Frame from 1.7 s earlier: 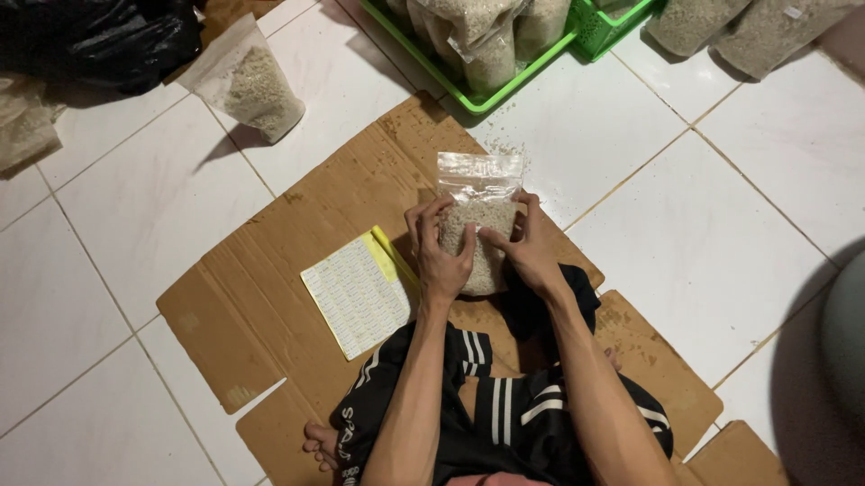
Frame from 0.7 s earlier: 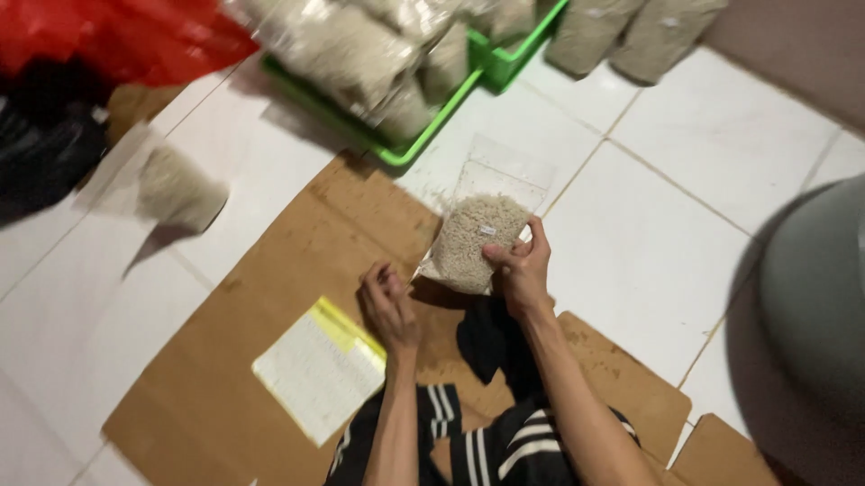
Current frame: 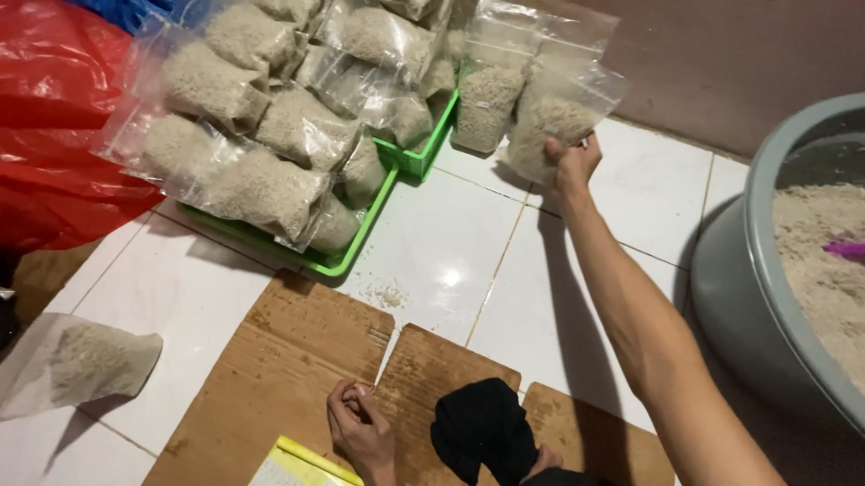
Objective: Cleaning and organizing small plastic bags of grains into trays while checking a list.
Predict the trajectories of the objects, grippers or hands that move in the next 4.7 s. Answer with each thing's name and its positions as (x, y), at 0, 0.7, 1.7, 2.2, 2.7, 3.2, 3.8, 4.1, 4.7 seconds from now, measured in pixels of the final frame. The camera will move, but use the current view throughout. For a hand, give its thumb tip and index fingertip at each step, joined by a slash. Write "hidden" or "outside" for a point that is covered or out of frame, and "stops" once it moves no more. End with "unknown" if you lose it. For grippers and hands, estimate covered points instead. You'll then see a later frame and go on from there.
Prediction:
clear zip bag of grains: (259, 190) (259, 190) (259, 190) (259, 190) (229, 188) (303, 311) (383, 437) (349, 437) (312, 412)
black cloth: (482, 429) (482, 429) (482, 429) (482, 429) (482, 429) (482, 429) (482, 429) (484, 432) (504, 414)
left hand: (360, 389)/(352, 383) (362, 391)/(357, 389) (362, 392)/(358, 392) (363, 396)/(358, 390) (359, 400)/(354, 392) (383, 407)/(342, 383) (395, 445)/(380, 417) (339, 457)/(344, 420) (309, 446)/(310, 422)
right hand: (548, 143)/(568, 125) (539, 124)/(574, 122) (525, 155)/(585, 119) (428, 163)/(432, 132) (255, 228)/(240, 137) (311, 367)/(349, 277) outside/(443, 381) (489, 436)/(485, 379) (509, 405)/(538, 367)

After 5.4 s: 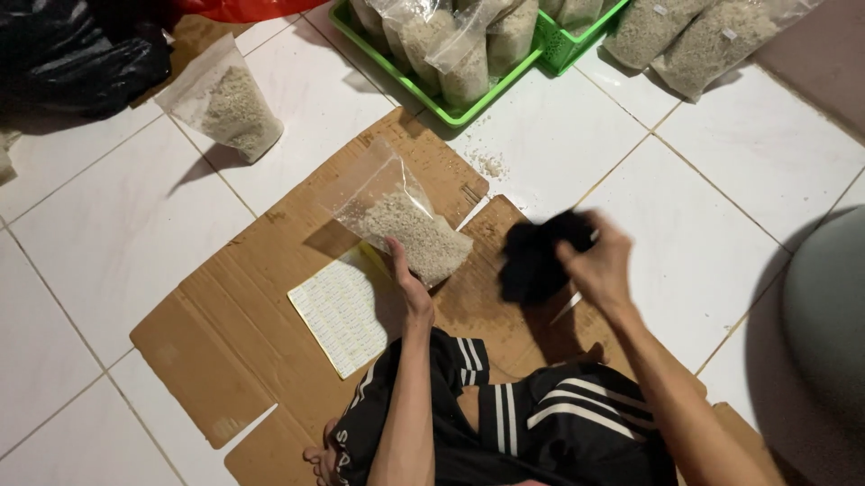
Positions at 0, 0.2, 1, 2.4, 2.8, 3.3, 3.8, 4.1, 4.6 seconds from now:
clear zip bag of grains: (407, 224) (405, 223) (421, 222) (444, 214) (463, 223) (459, 226) (433, 213) (414, 212) (402, 212)
black cloth: (543, 257) (609, 185) (637, 202) (465, 238) (450, 199) (539, 237) (522, 317) (545, 316) (545, 316)
left hand: (397, 236)/(401, 232) (398, 239)/(399, 233) (404, 249)/(404, 226) (414, 256)/(424, 230) (428, 261)/(441, 245) (420, 244)/(421, 212) (438, 223)/(402, 226) (423, 214)/(395, 230) (410, 236)/(411, 258)
right hand: (547, 253)/(558, 225) (594, 200)/(625, 165) (632, 221)/(689, 179) (463, 281)/(463, 250) (456, 249)/(446, 202) (544, 263)/(542, 226) (516, 313)/(530, 286) (455, 276)/(485, 255) (513, 252)/(505, 226)

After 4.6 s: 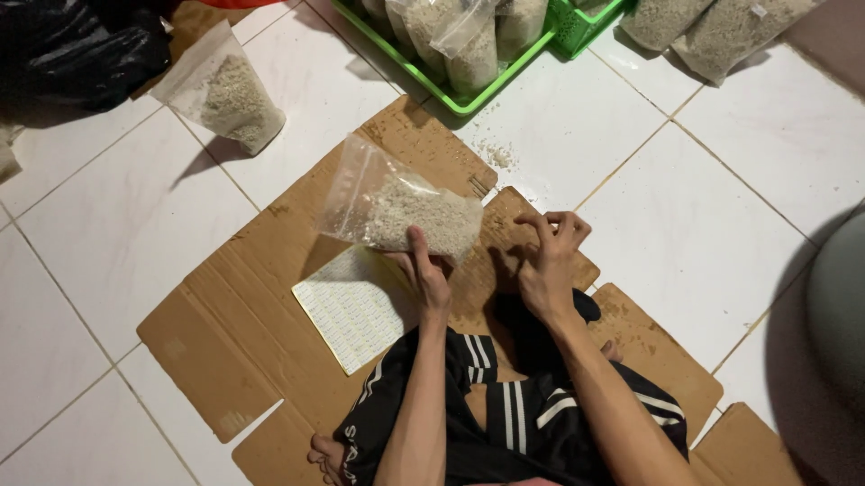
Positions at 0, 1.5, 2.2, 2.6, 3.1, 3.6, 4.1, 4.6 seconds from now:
clear zip bag of grains: (407, 209) (447, 217) (465, 207) (462, 224) (428, 224) (413, 223) (419, 221) (438, 224)
black cloth: (543, 317) (543, 317) (504, 241) (477, 213) (538, 247) (511, 268) (498, 306) (578, 241)
left hand: (415, 235)/(417, 256) (456, 236)/(458, 218) (464, 271)/(461, 256) (453, 247)/(448, 221) (411, 260)/(409, 216) (423, 245)/(416, 223) (415, 238)/(414, 221) (424, 243)/(424, 222)
right hand: (522, 249)/(514, 222) (516, 318)/(522, 266) (488, 274)/(510, 224) (455, 233)/(452, 189) (527, 252)/(537, 221) (511, 252)/(518, 233) (500, 291)/(499, 252) (596, 226)/(610, 211)

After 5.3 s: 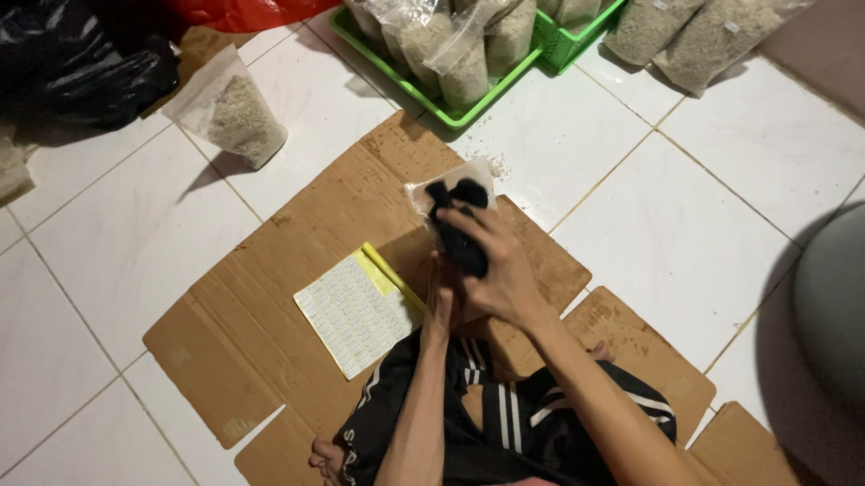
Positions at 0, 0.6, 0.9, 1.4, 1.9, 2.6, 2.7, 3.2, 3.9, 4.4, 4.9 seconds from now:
clear zip bag of grains: (459, 232) (469, 251) (456, 234) (472, 256) (461, 238) (458, 239) (451, 240) (450, 249) (491, 238) (495, 248) (495, 252)
black cloth: (458, 223) (478, 207) (458, 246) (490, 214) (490, 275) (477, 281) (487, 281) (544, 310) stops
left hand: (443, 276)/(428, 256) (446, 270)/(460, 253) (454, 281)/(445, 255) (451, 269)/(445, 245) (437, 263)/(429, 238) (442, 275)/(430, 247) (427, 258)/(426, 234) (430, 253)/(448, 238) (468, 244)/(453, 237) (462, 237)/(458, 239) (457, 242)/(457, 247)
right hand: (465, 273)/(441, 212) (467, 250)/(461, 196) (463, 283)/(439, 244) (483, 241)/(470, 207) (486, 320)/(468, 288) (479, 327)/(459, 301) (492, 327)/(473, 301) (505, 283)/(513, 260) (482, 277)/(492, 234) (524, 229)/(534, 221) (531, 229)/(539, 235)

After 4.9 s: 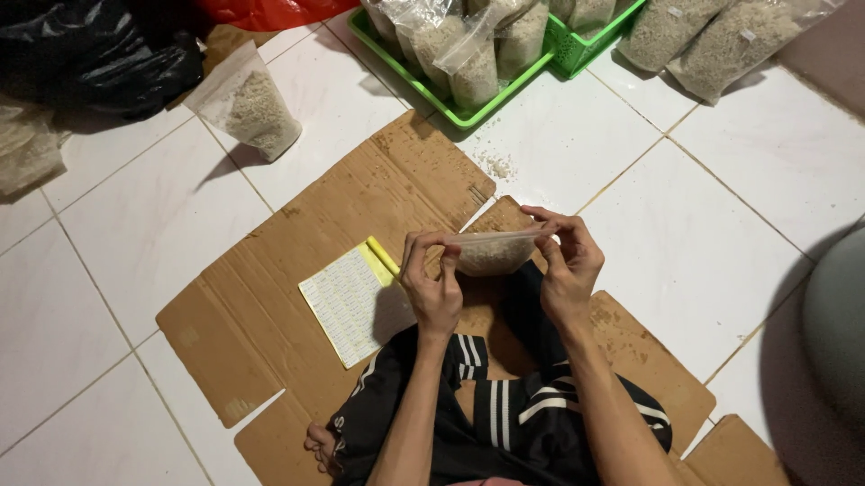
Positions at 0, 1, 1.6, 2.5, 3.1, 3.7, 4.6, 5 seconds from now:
clear zip bag of grains: (495, 251) (495, 246) (491, 235) (538, 208) (458, 223) (477, 214) (481, 218) (479, 225)
black cloth: (527, 308) (527, 308) (527, 308) (527, 308) (526, 301) (464, 250) (472, 257) (520, 164)
left hand: (457, 240)/(457, 245) (488, 271)/(466, 244) (467, 243)/(444, 234) (519, 216)/(505, 201) (454, 250)/(427, 235) (449, 300)/(441, 305) (452, 287)/(441, 254) (465, 268)/(450, 246)
right hand: (531, 230)/(539, 236) (528, 236)/(538, 230) (483, 267)/(502, 221) (541, 227)/(574, 206) (525, 342)/(523, 288) (465, 283)/(459, 246) (473, 279)/(481, 242) (503, 194)/(510, 157)

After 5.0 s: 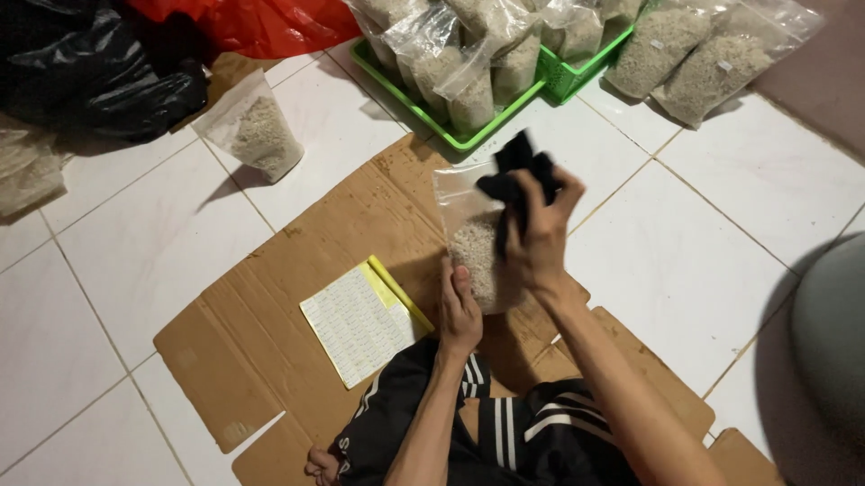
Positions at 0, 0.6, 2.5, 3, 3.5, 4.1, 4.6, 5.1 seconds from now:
clear zip bag of grains: (478, 243) (482, 243) (459, 246) (464, 256) (467, 255) (478, 250) (471, 260) (453, 245)
black cloth: (520, 182) (539, 277) (459, 255) (534, 220) (566, 299) (566, 299) (566, 299) (546, 287)
left hand: (466, 285)/(451, 263) (447, 257)/(444, 242) (451, 292)/(474, 296) (459, 264)/(471, 303) (460, 275)/(469, 264) (493, 264)/(439, 241) (481, 266)/(433, 243) (460, 255)/(420, 247)
right hand: (502, 212)/(509, 177) (523, 273)/(537, 242) (457, 269)/(443, 238) (523, 218)/(521, 196) (510, 271)/(520, 251) (485, 287)/(501, 252) (472, 295)/(485, 264) (519, 303)/(539, 264)

